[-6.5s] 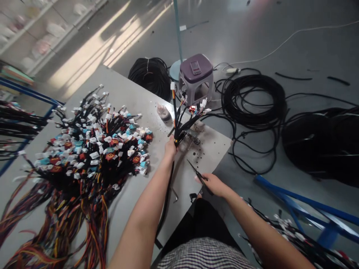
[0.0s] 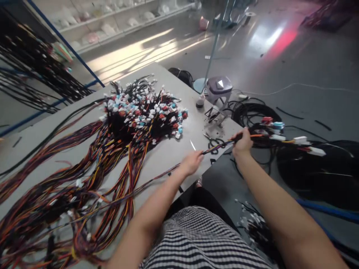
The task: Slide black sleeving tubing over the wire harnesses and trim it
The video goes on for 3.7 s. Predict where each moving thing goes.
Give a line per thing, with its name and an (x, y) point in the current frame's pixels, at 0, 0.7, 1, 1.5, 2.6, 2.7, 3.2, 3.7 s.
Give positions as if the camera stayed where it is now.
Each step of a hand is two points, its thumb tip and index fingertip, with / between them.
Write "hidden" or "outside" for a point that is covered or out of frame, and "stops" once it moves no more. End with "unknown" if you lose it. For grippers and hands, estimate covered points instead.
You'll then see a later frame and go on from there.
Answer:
metal hex key: (193, 146) (193, 146) (195, 148) hidden (208, 117) (208, 116) (213, 121) (213, 121)
wire harness with connectors: (210, 150) (213, 113) (212, 114) (214, 113) (213, 113) (213, 113) (213, 114) (214, 110)
left hand: (199, 154)/(201, 156) (209, 117)/(207, 119) (210, 116)/(207, 118) (211, 117)/(209, 117) (208, 111)/(208, 121) (207, 111)/(208, 121) (206, 111)/(210, 120) (212, 114)/(210, 122)
right hand: (245, 127)/(240, 134) (223, 91)/(226, 98) (197, 150)/(196, 148) unknown

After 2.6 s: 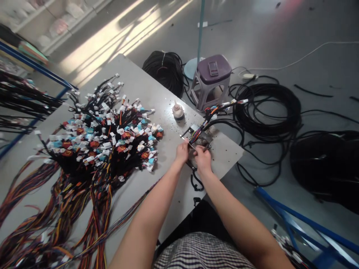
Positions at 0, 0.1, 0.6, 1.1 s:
metal hex key: (188, 143) (188, 142) (196, 149) (196, 149)
left hand: (187, 136)/(189, 149) (185, 135)/(189, 148) (185, 134)/(191, 148) (191, 144)/(190, 152)
right hand: (195, 146)/(197, 147) (193, 147)/(197, 147) (206, 135)/(205, 137) (222, 120)/(217, 118)

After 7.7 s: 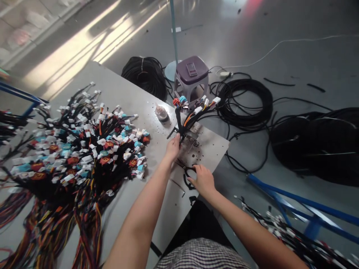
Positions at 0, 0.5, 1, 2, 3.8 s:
black scissors: (188, 174) (200, 182) (190, 163) (198, 179) (198, 179)
wire harness with connectors: (181, 137) (178, 143) (172, 151) (199, 216) outside
black sleeving tube: (179, 145) (177, 150) (167, 182) (184, 230) outside
left hand: (178, 134)/(180, 147) (175, 138)/(179, 151) (171, 145)/(175, 154) (181, 243)/(186, 238) outside
right hand: (190, 177)/(193, 168) (198, 185)/(205, 184) (179, 159)/(188, 167) (214, 176)/(215, 193) unknown

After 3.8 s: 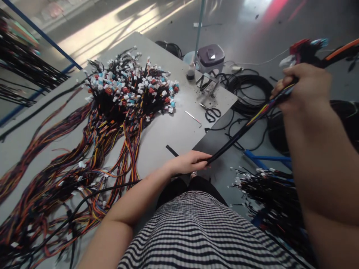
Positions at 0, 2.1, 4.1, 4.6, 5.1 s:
wire harness with connectors: (255, 120) (324, 195) hidden hidden hidden
wire harness with connectors: hidden hidden (117, 134) (151, 135) (182, 136)
black sleeving tube: (224, 148) (299, 178) hidden hidden hidden
left hand: (208, 165)/(214, 167) (292, 173)/(269, 169) outside unknown

